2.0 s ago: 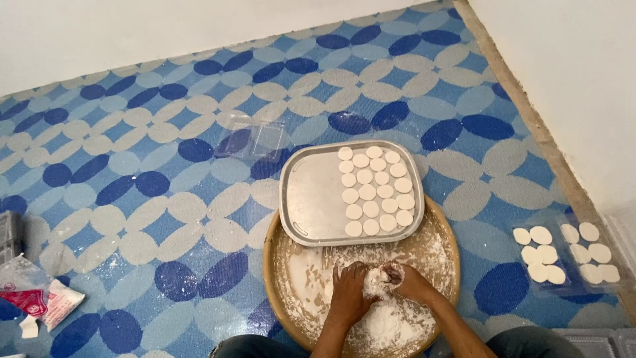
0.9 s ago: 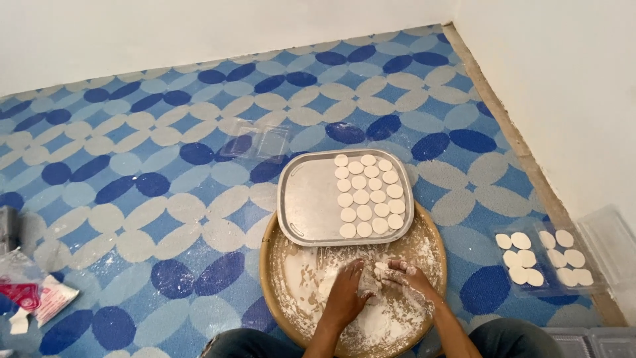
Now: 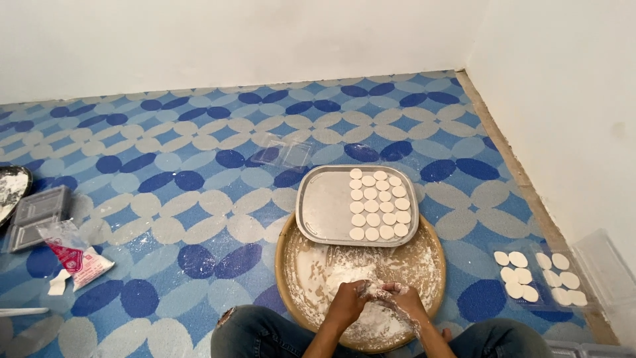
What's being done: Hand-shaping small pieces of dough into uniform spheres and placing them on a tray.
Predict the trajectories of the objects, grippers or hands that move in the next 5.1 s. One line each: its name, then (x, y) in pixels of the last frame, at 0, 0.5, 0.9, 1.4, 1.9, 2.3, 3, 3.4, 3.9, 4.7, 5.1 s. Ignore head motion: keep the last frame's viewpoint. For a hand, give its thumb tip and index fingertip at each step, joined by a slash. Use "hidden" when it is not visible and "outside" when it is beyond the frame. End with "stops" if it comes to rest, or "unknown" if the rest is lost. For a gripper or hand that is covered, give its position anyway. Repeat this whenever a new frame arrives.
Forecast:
small piece of white dough: (376, 290) (375, 294) (371, 290) (366, 290) (364, 290) (368, 292) (373, 288) (357, 282) (367, 288) (363, 286) (362, 286)
left hand: (371, 299)/(372, 290) (368, 290)/(368, 290) (372, 297)/(370, 291) (373, 296)/(364, 288) (369, 296)/(367, 296) (369, 296)/(371, 293) (373, 293)/(370, 282) (362, 284)/(362, 278) (364, 284)/(363, 276) (363, 287)/(368, 282) (372, 290)/(368, 283)
right hand: (382, 297)/(383, 291) (380, 298)/(382, 290) (376, 300)/(384, 290) (391, 295)/(393, 287) (394, 303)/(394, 296) (379, 305)/(380, 287) (380, 296)/(381, 283) (399, 283)/(401, 275) (392, 302)/(396, 291) (404, 298)/(405, 283) (407, 311)/(396, 293)

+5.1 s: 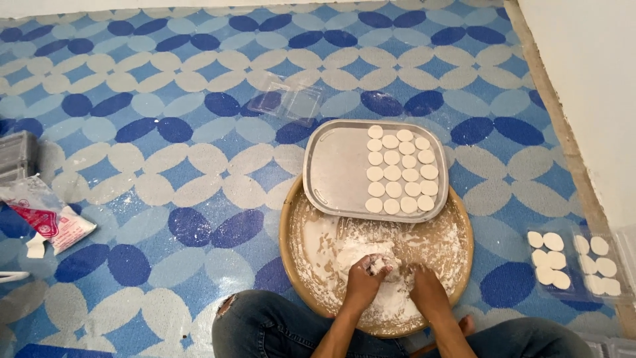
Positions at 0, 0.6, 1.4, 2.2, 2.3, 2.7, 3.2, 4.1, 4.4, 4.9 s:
small piece of white dough: (378, 265) (385, 275) (383, 275) (386, 277) (386, 276) (385, 275) (387, 278) (377, 287) (380, 282) (380, 277)
left hand: (389, 271)/(384, 261) (394, 283)/(395, 277) (389, 280)/(390, 274) (387, 280)/(388, 268) (388, 279)/(388, 266) (386, 278)/(386, 265) (393, 281)/(390, 276) (367, 260)/(387, 268) (377, 262)/(384, 281) (378, 266)/(383, 266)
right hand: (422, 288)/(410, 268) (387, 259)/(386, 245) (397, 266)/(390, 254) (395, 293)/(394, 274) (396, 295)/(392, 272) (404, 302)/(401, 281) (401, 293)/(393, 282) (392, 289)/(394, 259) (422, 274)/(422, 257) (403, 286)/(405, 270)

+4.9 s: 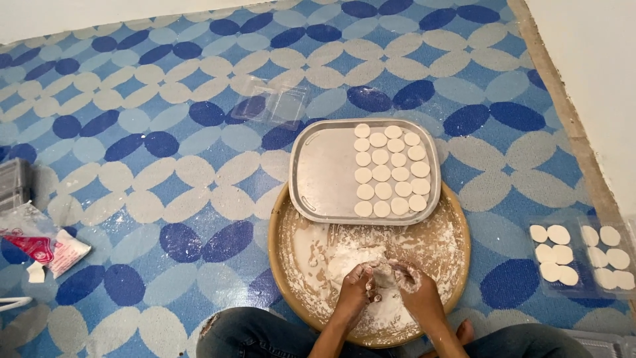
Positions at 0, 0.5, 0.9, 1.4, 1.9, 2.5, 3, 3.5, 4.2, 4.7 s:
left hand: (371, 271)/(377, 270) (375, 287)/(371, 267) (377, 294)/(381, 273) (377, 291)/(379, 277) (378, 289)/(378, 279) (378, 289)/(374, 282) (383, 288)/(381, 277) (363, 278)/(375, 280) (372, 288)/(366, 282) (379, 293)/(380, 281)
right hand: (399, 290)/(401, 272) (402, 269)/(427, 254) (416, 278)/(425, 251) (409, 277)/(410, 253) (394, 271)/(407, 245) (408, 267)/(425, 222) (407, 265)/(398, 238) (403, 280)/(419, 237) (395, 314)/(403, 271) (396, 309)/(390, 285)

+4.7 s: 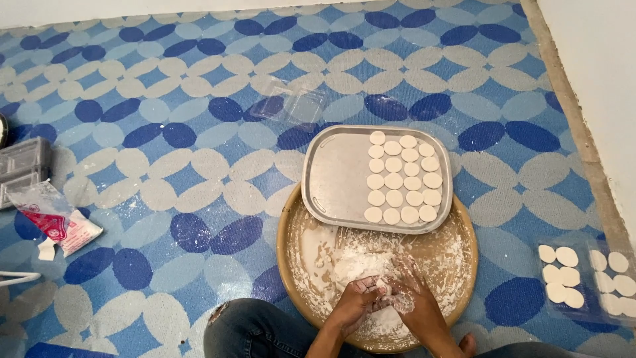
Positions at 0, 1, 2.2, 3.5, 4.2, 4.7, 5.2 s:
left hand: (384, 291)/(384, 280) (376, 282)/(376, 282) (379, 284)/(381, 282) (382, 285)/(383, 280) (386, 289)/(381, 263) (378, 286)/(386, 280) (384, 285)/(387, 280)
right hand: (397, 309)/(393, 285) (389, 309)/(390, 279) (405, 314)/(397, 283) (397, 310)/(401, 283) (403, 308)/(413, 274) (393, 318)/(398, 281) (399, 308)/(399, 285)

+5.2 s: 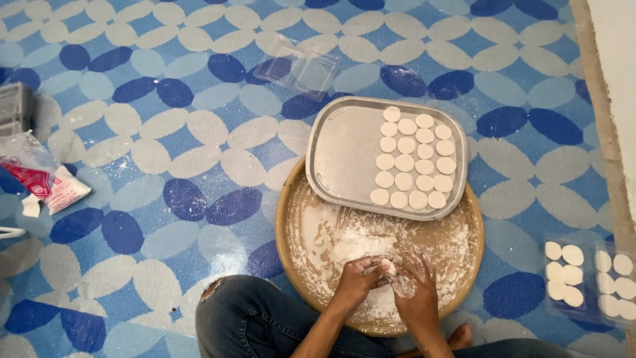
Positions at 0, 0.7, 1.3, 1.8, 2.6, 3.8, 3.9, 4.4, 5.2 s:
small piece of white dough: (389, 266) (381, 264) (379, 268) (381, 270) (378, 263) (373, 259) (379, 262) (378, 269) (378, 275)
left hand: (386, 269)/(390, 265) (377, 268)/(372, 248) (375, 263)/(375, 253) (377, 265)/(374, 258) (375, 268)/(375, 265) (377, 264)/(379, 252) (381, 270)/(384, 259) (382, 275)/(381, 259) (378, 274)/(376, 255)
right hand: (397, 292)/(399, 269) (389, 289)/(406, 262) (383, 284)/(379, 262) (382, 290)/(385, 262) (385, 283)/(383, 272) (396, 295)/(397, 272) (399, 296)/(401, 265) (391, 302)/(383, 266) (385, 296)/(390, 261)

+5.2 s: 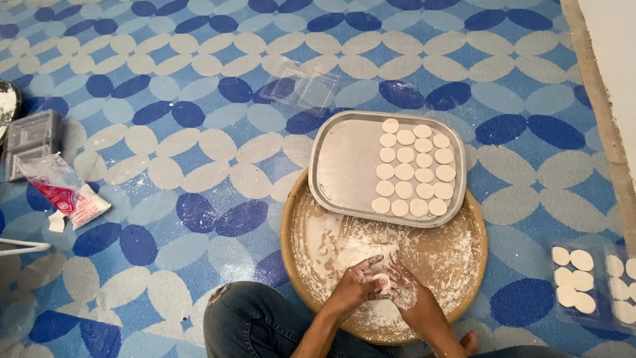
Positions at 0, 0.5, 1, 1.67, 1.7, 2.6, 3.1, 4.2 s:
right hand: (390, 302)/(394, 267) (397, 297)/(393, 270) (399, 301)/(405, 284) (396, 307)/(392, 271) (395, 306)/(394, 270) (383, 300)/(384, 273) (395, 298)/(390, 276) (389, 295)/(400, 263)

